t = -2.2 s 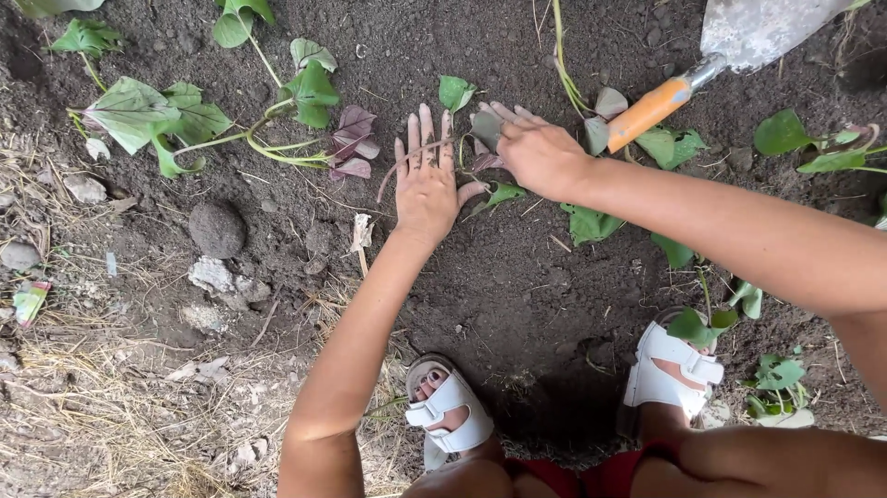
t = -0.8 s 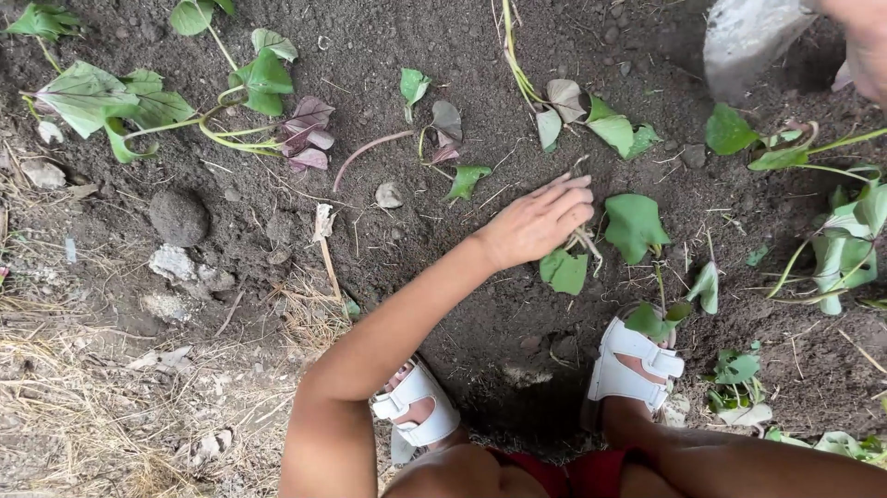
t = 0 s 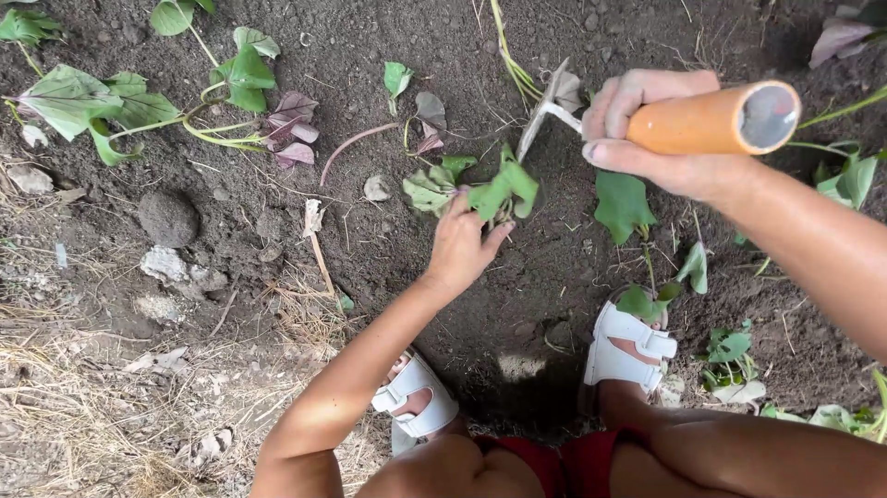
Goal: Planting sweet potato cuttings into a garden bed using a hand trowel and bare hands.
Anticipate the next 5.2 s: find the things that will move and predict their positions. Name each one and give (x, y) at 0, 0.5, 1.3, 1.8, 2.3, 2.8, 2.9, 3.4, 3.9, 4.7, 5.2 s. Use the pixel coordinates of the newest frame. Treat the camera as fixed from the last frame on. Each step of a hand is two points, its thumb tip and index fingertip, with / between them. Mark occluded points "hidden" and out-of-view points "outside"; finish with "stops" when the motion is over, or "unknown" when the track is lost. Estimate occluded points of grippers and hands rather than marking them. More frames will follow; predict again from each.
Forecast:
metal trowel with orange handle: (610, 122) (681, 123) (633, 127) (595, 151) (637, 121) (635, 156) (657, 150) (700, 121) (680, 126) (650, 115) (620, 119)
short cutting with green leaves: (482, 191) (443, 218) (480, 227) (465, 226) (465, 231) (478, 223) (498, 212) (524, 182) (425, 140) (398, 192) (388, 195)
left hand: (510, 227)/(499, 200) (495, 204)/(493, 197) (510, 189)/(531, 175) (495, 182)/(508, 169) (491, 183)/(510, 171) (517, 175)/(529, 167) (532, 169)/(543, 163) (547, 151)/(559, 149) (496, 155)/(497, 154) (455, 174)/(456, 176) (441, 180)/(443, 181)
right hand: (583, 150)/(620, 151) (737, 122)/(762, 123) (653, 143)/(684, 144) (588, 193)/(605, 194) (638, 144)/(670, 142) (633, 196)/(653, 194) (664, 173)/(688, 173) (752, 130)/(778, 121) (701, 153)/(724, 153) (684, 129)/(708, 130) (638, 127)/(666, 123)

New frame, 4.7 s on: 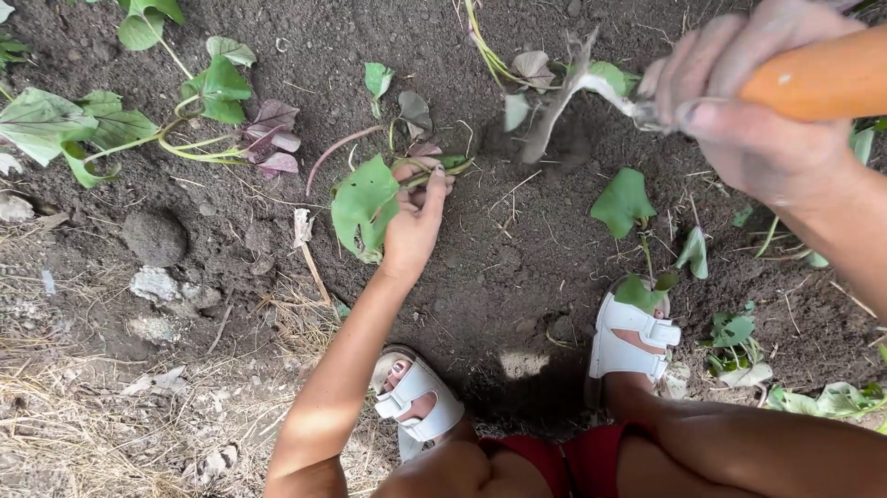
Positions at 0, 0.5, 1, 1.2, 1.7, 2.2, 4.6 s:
metal trowel with orange handle: (638, 105) (605, 109) (625, 101) (631, 117) (602, 119) (646, 129) hidden
short cutting with green leaves: (385, 196) (376, 199) (407, 208) (407, 200) (426, 206) (424, 203) (530, 164)
left hand: (441, 174)/(444, 176) (428, 181)/(430, 182) (453, 172)/(450, 166) (456, 169)/(453, 160) (471, 171)/(471, 166) (473, 171)/(471, 165) (494, 115)/(506, 103)
right hand: (675, 118)/(700, 117) (626, 117)/(655, 112) (639, 107)/(673, 102) (656, 139)/(692, 136) (586, 147)/(628, 156) (653, 152)/(678, 148) outside

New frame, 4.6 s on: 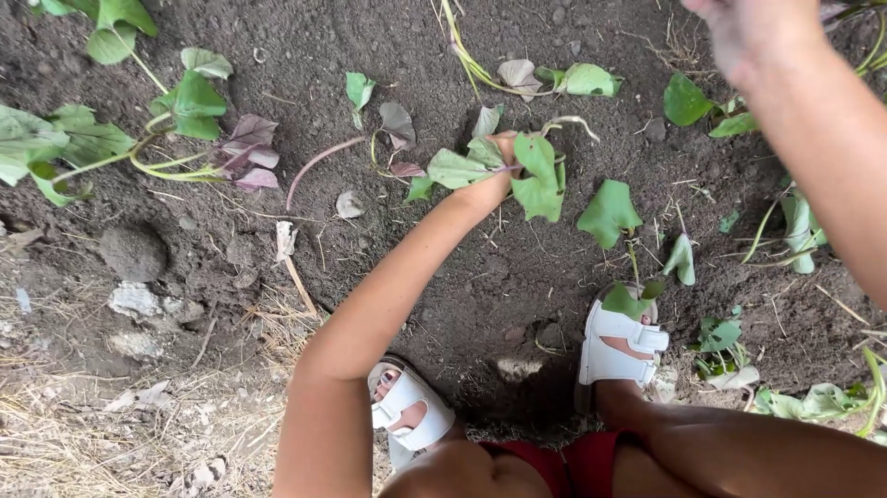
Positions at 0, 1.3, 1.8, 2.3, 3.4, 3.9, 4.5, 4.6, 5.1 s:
short cutting with green leaves: (516, 166) (521, 159) (541, 144) (531, 178) (522, 170) (530, 182) (539, 183) stops
left hand: (478, 116)/(490, 105) (496, 147)/(504, 141) (492, 235)/(457, 181) (521, 180)/(517, 115) (525, 144)/(538, 107) (539, 160)/(550, 120) (539, 173)/(526, 111) (533, 183)/(516, 121) (521, 188)/(522, 132)
right hand: outside (583, 176)/(566, 131) (564, 123)/(568, 123) (558, 176)/(538, 142) (573, 175)/(575, 148) (566, 167)/(582, 137) (600, 174)/(591, 165) (592, 174)/(587, 166) (575, 178)/(573, 175)

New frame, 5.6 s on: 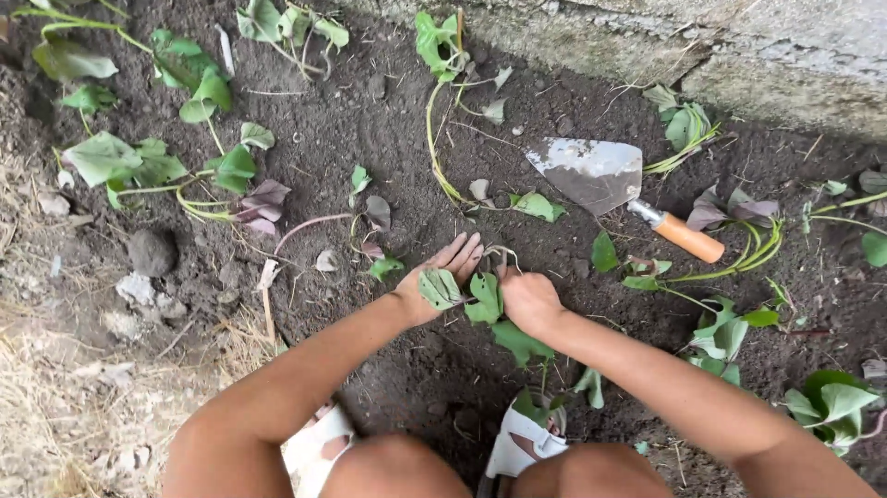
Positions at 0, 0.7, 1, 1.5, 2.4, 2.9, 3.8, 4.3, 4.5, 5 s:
metal trowel with orange handle: (626, 198) (626, 198) (626, 198) (622, 201) (681, 196) (708, 219) (721, 168) (672, 122) (637, 112) (642, 116)
long curved vine with green and greyish leaves: (439, 169) (437, 145) (358, 54) (379, 149) (373, 144) stops
multi-stem cutting with pale wilted leaves: (685, 136) (685, 136) (685, 136) (685, 136) (685, 136) (619, 137) (491, 141) (483, 146) stops
left hand: (446, 269)/(473, 248) (477, 215)/(490, 193) (359, 120)/(362, 112) (403, 224)/(439, 168) (601, 215)/(610, 149) (616, 204)/(645, 193) (467, 182)/(471, 177) (446, 198)/(432, 181) (450, 199)/(439, 197) (466, 195)/(454, 178)
right hand: (507, 295)/(510, 289) (517, 305)/(504, 276) (510, 302)/(508, 276) (642, 248)/(661, 251) (681, 236)/(704, 236) (689, 257)/(728, 247) (779, 239)/(811, 219) (738, 148)/(747, 171) (683, 90)/(704, 109) (667, 123)/(738, 125)

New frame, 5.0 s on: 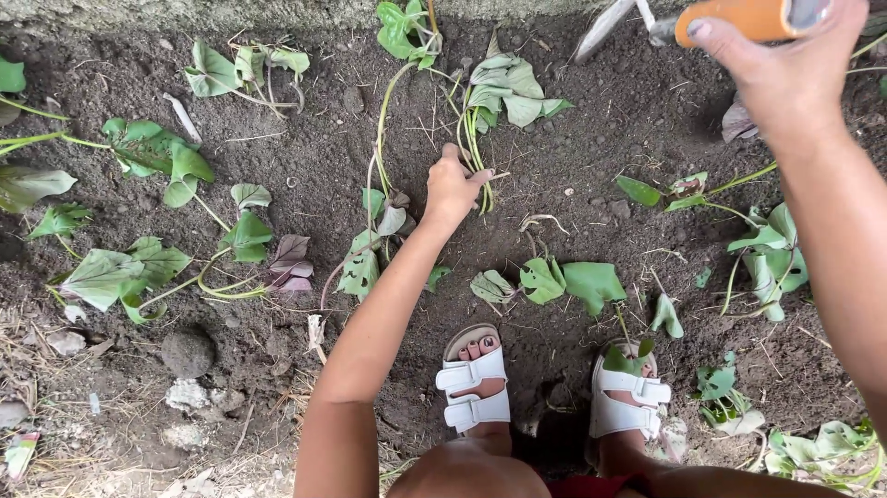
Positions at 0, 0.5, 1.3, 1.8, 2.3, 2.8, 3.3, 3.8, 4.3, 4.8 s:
metal trowel with orange handle: (654, 25) (618, 14) (607, 22) (652, 106) (609, 53) (665, 82) (643, 105) (639, 54) (663, 103) (669, 89)
multi-stem cutting with pale wilted leaves: (489, 113) (502, 103) (495, 103) (497, 110) (497, 115) (496, 110) (497, 112) (497, 110) (526, 89) (501, 127)
left hand: (489, 172)/(468, 159) (499, 172)/(480, 146) (495, 174)/(494, 169) (492, 176)/(493, 173) (492, 179)/(490, 176) (492, 179)/(490, 176) (491, 178)/(489, 178) (493, 179)/(488, 170) (523, 138)/(523, 138) (553, 84)/(552, 80)
right hand: (702, 19)/outside (630, 2)/(652, 14) (614, 14)/(635, 25) (681, 111)/(693, 117) (614, 41)/(627, 53) (700, 87)/(715, 94) (652, 113)/(653, 122) (663, 56)/(670, 46) (692, 111)/(696, 113) (700, 100)/(702, 103)

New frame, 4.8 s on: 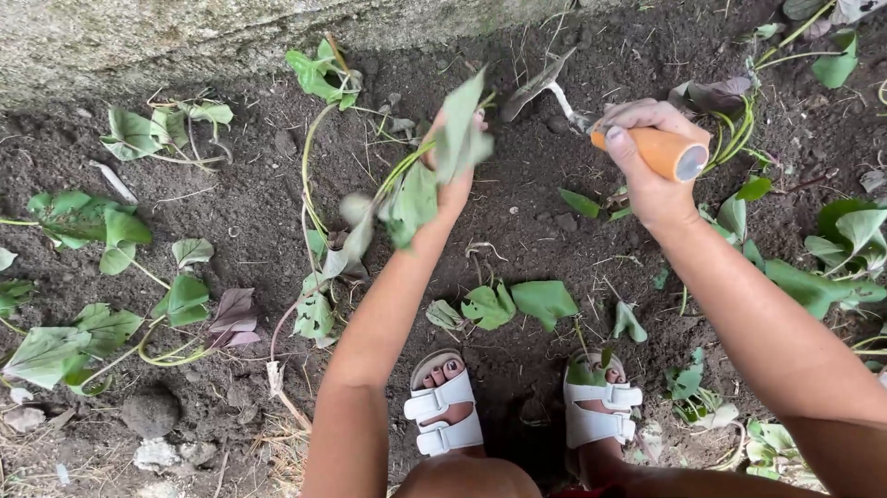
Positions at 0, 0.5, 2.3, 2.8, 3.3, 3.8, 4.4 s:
metal trowel with orange handle: (577, 119) (581, 123) (638, 72) (671, 89) (711, 113) (654, 127) (619, 225)
multi-stem cutting with pale wilted leaves: (432, 159) (468, 133) (515, 107) (528, 106) (527, 97) (521, 86) (530, 93)
left hand: (477, 112)/(476, 108) (486, 100)/(486, 89) (499, 108)/(510, 90) (507, 107)/(517, 85) (508, 116)/(513, 81) (541, 94)/(502, 75) (531, 94)/(509, 73)
right hand: (607, 129)/(611, 130) (614, 142)/(620, 136) (709, 82)/(759, 81) (743, 92)/(792, 96) (861, 123)/(852, 93) (767, 168)/(786, 145) (670, 318)/(656, 266)

